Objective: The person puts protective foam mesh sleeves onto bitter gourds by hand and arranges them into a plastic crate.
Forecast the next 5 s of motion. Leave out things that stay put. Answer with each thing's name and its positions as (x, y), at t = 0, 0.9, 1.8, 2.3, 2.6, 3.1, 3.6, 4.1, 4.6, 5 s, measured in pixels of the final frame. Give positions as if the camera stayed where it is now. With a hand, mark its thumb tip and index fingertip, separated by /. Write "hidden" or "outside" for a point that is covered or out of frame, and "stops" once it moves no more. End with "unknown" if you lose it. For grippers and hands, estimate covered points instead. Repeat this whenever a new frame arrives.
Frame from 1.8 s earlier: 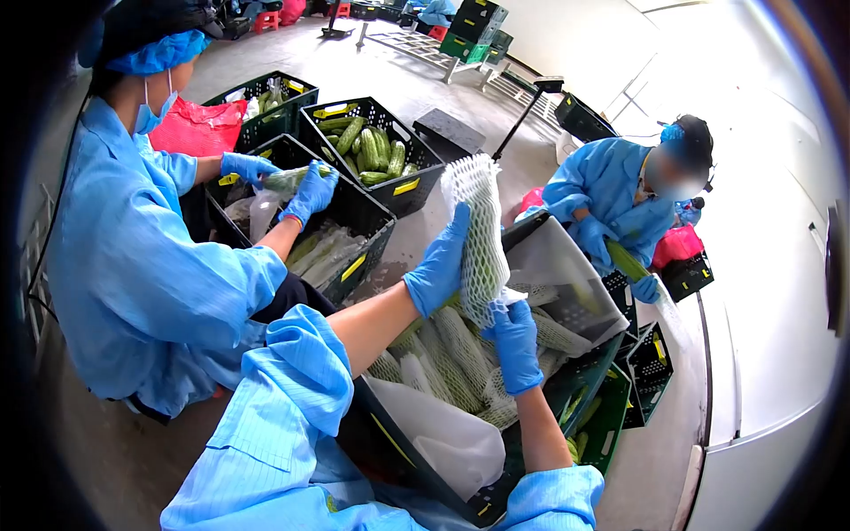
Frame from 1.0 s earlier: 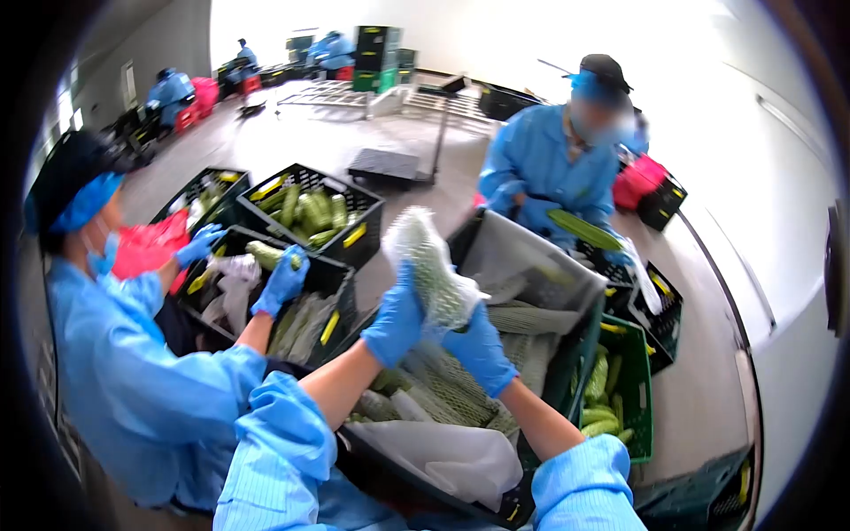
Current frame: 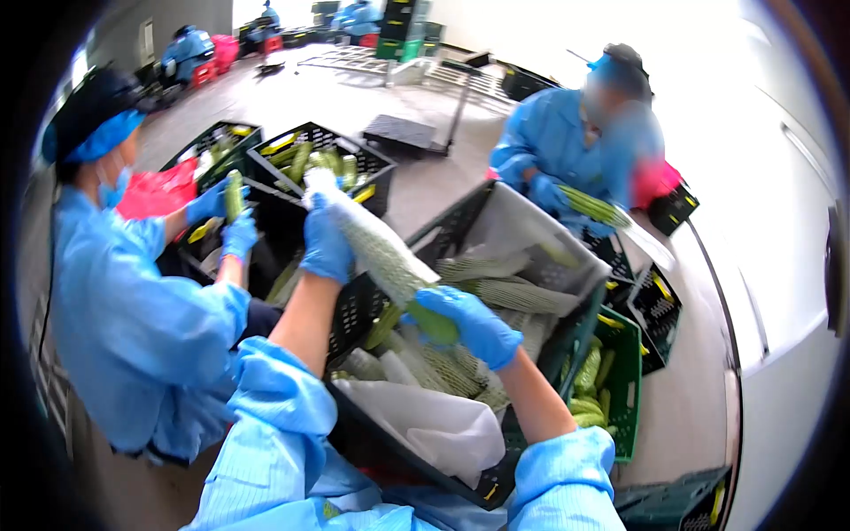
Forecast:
long green bitter gourd: (396, 275) (404, 273) (427, 242) (423, 251) (419, 256) (399, 269) (406, 272) (387, 275) (429, 257) (413, 269)
white foam mesh sleeve: (372, 242) (360, 220) (356, 209) (377, 215) (378, 218) (357, 222) (366, 218) (357, 202) (346, 218) (304, 215)
left hand: (316, 176)/(337, 179) (339, 188)/(365, 185) (349, 177)/(389, 191) (384, 199)/(397, 205) (386, 198)/(396, 203) (358, 187)/(380, 189) (385, 200)/(398, 205) (372, 192)/(395, 193) (332, 182)/(358, 186) (270, 202)/(304, 189)
right hand: (424, 295)/(411, 298) (426, 293)/(414, 292) (431, 287)/(450, 254) (434, 291)/(449, 247) (429, 292)/(442, 246) (431, 297)/(406, 302) (411, 303)/(413, 289) (434, 275)/(397, 306) (437, 285)/(408, 299) (447, 304)/(423, 314)

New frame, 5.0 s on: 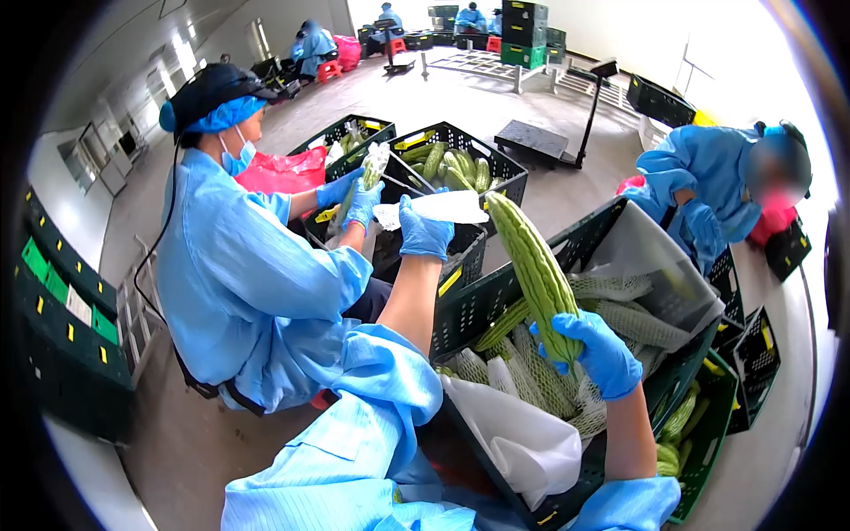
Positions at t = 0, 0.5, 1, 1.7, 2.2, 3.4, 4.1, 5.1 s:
long green bitter gourd: (535, 276) (537, 276) (522, 289) (520, 276) (546, 263) (532, 232) (560, 220) (609, 220)
white foam mesh sleeve: (433, 210) (435, 207) (431, 206) (481, 203) (532, 212) (516, 203) (556, 213) (612, 212)
left hand: (400, 193)/(435, 185) (396, 193)/(423, 183) (401, 189)/(424, 182) (470, 179)/(496, 184) (534, 212)/(568, 234) (532, 209)/(554, 220) (588, 275)/(587, 280) (594, 293)/(587, 258)
right hand: (562, 316)/(537, 324) (565, 318)/(543, 327) (555, 326)/(537, 329) (536, 323)/(533, 322) (540, 309)/(543, 307) (540, 315)/(538, 314) (569, 295)/(563, 298) (593, 283)/(593, 281)

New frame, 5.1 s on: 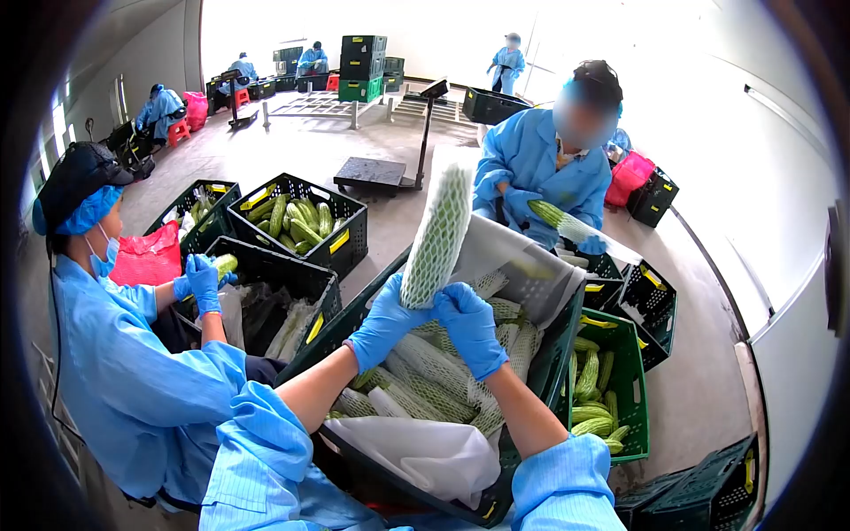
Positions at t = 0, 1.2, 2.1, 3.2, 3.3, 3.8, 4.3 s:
long green bitter gourd: (437, 239) (505, 272) (482, 259) (539, 306) (540, 309) (554, 306) (552, 305)
white foam mesh sleeve: (438, 231) (514, 267) (482, 259) (545, 299) (546, 302) (558, 301) (555, 300)
left hand: (439, 308)/(425, 278) (434, 324)/(432, 312) (440, 322)/(449, 334) (376, 263)/(365, 276) stops
right hand: (437, 299)/(437, 298) (480, 275)/(489, 256) (448, 291)/(449, 281) (518, 301)/(533, 306) (517, 311)/(535, 321) (520, 321)/(545, 330) (516, 322)/(543, 334)

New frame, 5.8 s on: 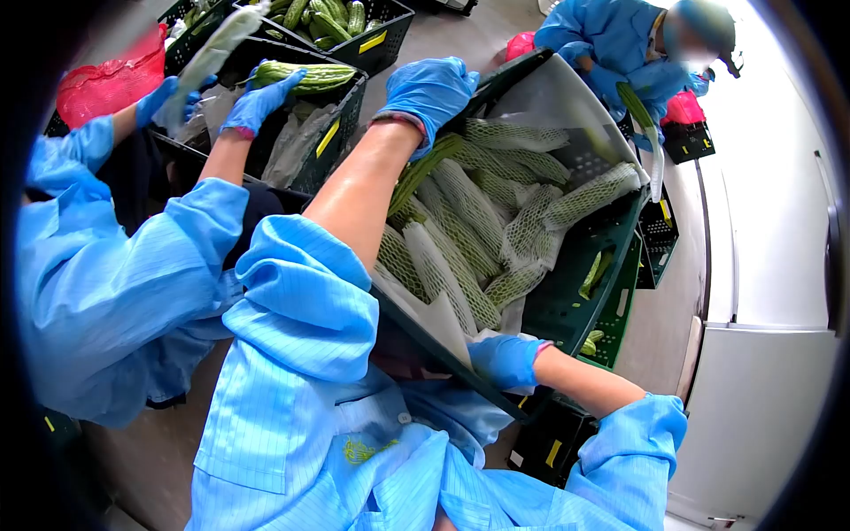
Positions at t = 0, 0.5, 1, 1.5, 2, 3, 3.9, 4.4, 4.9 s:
plump bitter gourd with stem: (303, 77) (303, 77) (303, 77) (303, 77) (303, 77) (461, 192) (538, 137) (494, 150) (470, 152)
white crate liner sheet: (436, 321) (428, 322) (474, 331) stops
left hand: (476, 75)/(454, 78) (472, 75)/(452, 79) (472, 77)/(456, 82) (479, 74)/(460, 80) (473, 75)/(453, 83) (476, 74)/(455, 83) (532, 156)/(519, 138) (529, 108)/(542, 148) (558, 181)/(540, 164)
right hand: (477, 384)/(471, 358) (469, 362)/(459, 335) (421, 259)/(447, 227) (408, 283)/(429, 258) (437, 282)/(441, 169) (592, 200)/(518, 160) (627, 183)/(594, 165) (621, 175)/(576, 158) (597, 162)/(548, 157)

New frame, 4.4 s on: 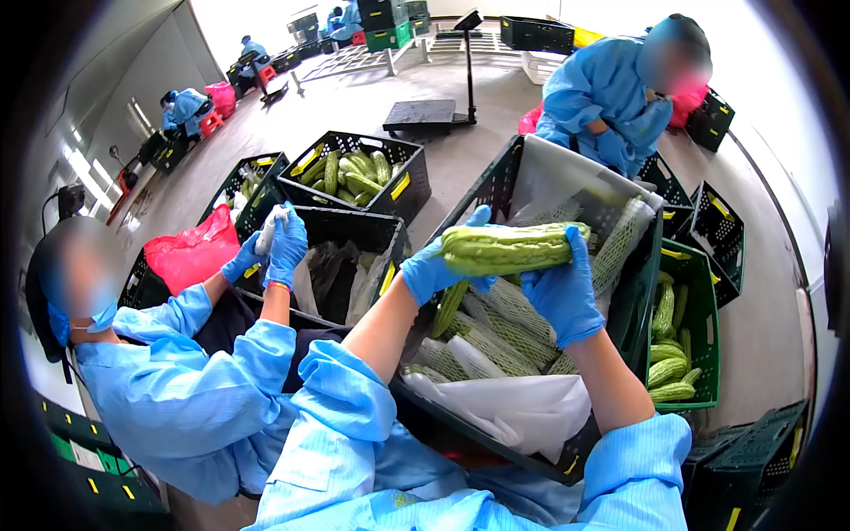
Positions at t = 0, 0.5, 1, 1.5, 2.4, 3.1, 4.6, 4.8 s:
plump bitter gourd with stem: (514, 248) (499, 259) (478, 250) (445, 226) (395, 222) (384, 217) (479, 220) (458, 211)
left hand: (481, 215)/(512, 239) (520, 264)/(518, 252) (479, 211)/(513, 229) (427, 187)/(467, 198) (350, 206)/(386, 196) (347, 207)/(362, 198) (482, 220)/(517, 224) (468, 214)/(487, 209)
right hand: (579, 227)/(542, 233) (547, 230)/(517, 245) (554, 232)/(518, 237) (554, 229)/(527, 233) (527, 246)/(502, 254) (509, 260)/(492, 267) (476, 295)/(494, 243) (482, 287)/(496, 248)

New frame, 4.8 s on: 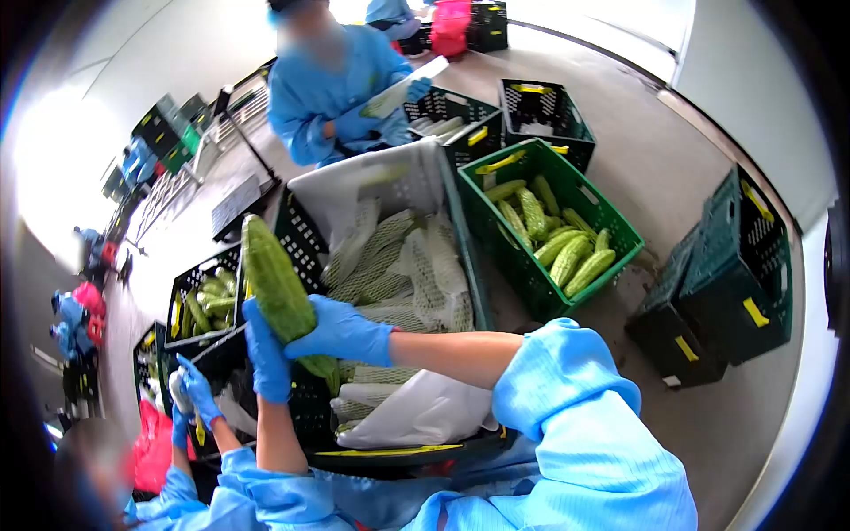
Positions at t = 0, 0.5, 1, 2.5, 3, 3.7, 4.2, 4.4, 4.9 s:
plump bitter gourd with stem: (279, 285) (493, 143) (580, 247) hidden hidden hidden hidden hidden hidden
bitter gourd in foam mesh: (371, 394) (371, 394) (371, 394) (371, 394) (371, 394) (371, 394) (362, 391) (355, 359) (352, 281)
large dark green lined crate: (388, 303) (388, 317) (386, 318) (403, 319) (411, 310) (410, 307) (404, 308) (400, 311) (391, 318)
white crate liner sheet: (418, 412) (418, 412) (418, 412) (418, 412) (405, 417) (388, 432) stops
left hand: (251, 305)/(269, 284) (270, 315)/(265, 321) (266, 315)/(266, 328) (268, 313)/(269, 325) (270, 313)/(272, 323) (270, 314)/(273, 321) (269, 314)/(271, 323) (269, 315)/(271, 326) (256, 312)/(254, 316)
right hand: (291, 354)/(288, 312) (465, 165)/(456, 145) (579, 232)/(571, 239) (361, 274)/(358, 267) (437, 444)/(442, 431) (356, 407)/(361, 374) (374, 418)/(377, 384) (357, 381)/(358, 353) (345, 248)/(351, 240)

